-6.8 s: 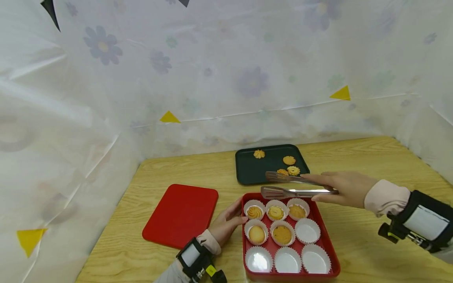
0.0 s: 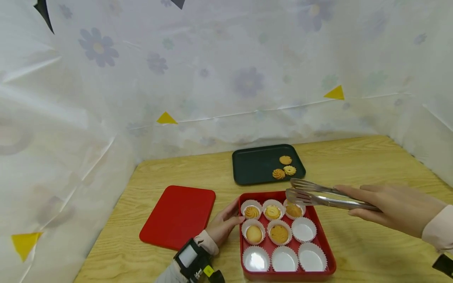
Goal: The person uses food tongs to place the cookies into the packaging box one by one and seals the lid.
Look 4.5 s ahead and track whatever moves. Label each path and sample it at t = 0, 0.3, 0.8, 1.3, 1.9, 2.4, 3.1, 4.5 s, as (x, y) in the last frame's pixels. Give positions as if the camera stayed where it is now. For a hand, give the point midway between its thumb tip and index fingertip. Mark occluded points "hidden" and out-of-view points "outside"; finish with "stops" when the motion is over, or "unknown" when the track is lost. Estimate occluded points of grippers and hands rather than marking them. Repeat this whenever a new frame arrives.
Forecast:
metal food tongs: (327, 197) (334, 209) (336, 221) (334, 223) (329, 224) (325, 225) (317, 208) hidden
flower-shaped cookie: (294, 193) (300, 207) (304, 222) (306, 226) (306, 229) stops
right hand: (346, 204) (354, 215) (356, 226) (355, 229) (347, 228) (341, 229) (331, 213) unknown

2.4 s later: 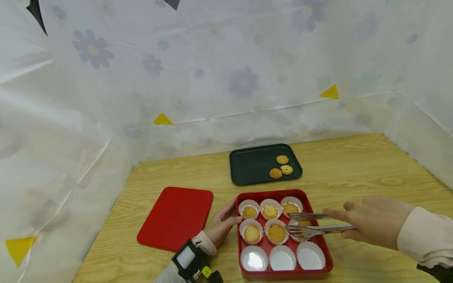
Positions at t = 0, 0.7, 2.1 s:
metal food tongs: (321, 223) (314, 206) hidden
right hand: (338, 227) (328, 211) unknown

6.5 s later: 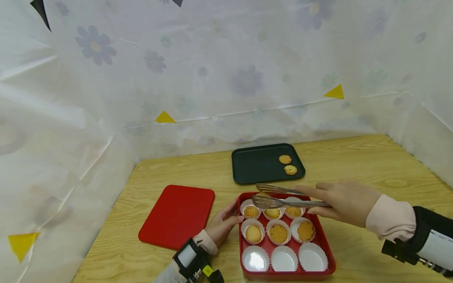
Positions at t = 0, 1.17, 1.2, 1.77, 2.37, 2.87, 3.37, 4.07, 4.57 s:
metal food tongs: (290, 197) (285, 250) (285, 250) (281, 252) (281, 251) (284, 247) (288, 226) (298, 195) (307, 178)
golden swirl cookie: (262, 197) (256, 253) (256, 253) (256, 257) stops
right hand: (303, 204) (299, 253) (299, 254) (293, 256) (292, 255) (296, 248) (302, 230) (313, 201) (320, 185)

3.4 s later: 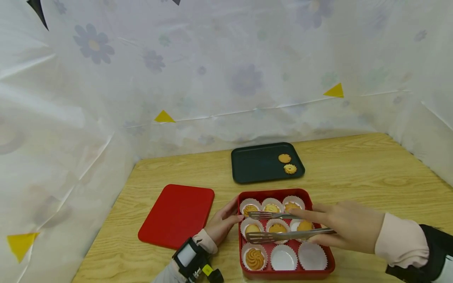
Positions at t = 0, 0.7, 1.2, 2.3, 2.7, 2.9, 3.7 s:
metal food tongs: (287, 226) (297, 195) (306, 177) (310, 169) stops
right hand: (301, 229) (312, 201) (320, 184) (321, 173) stops

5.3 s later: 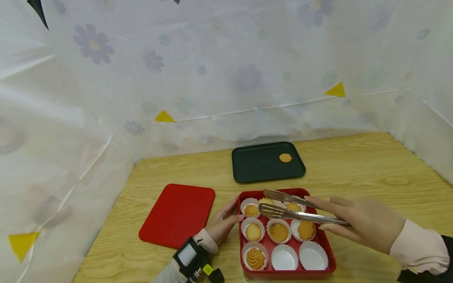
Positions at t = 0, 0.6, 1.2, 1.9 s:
metal food tongs: (301, 208) (311, 242) (315, 253) (311, 250)
pale yellow ridged cookie: (267, 205) (276, 240) (281, 255) (280, 253)
right hand: (315, 217) (330, 247) (333, 257) (325, 254)

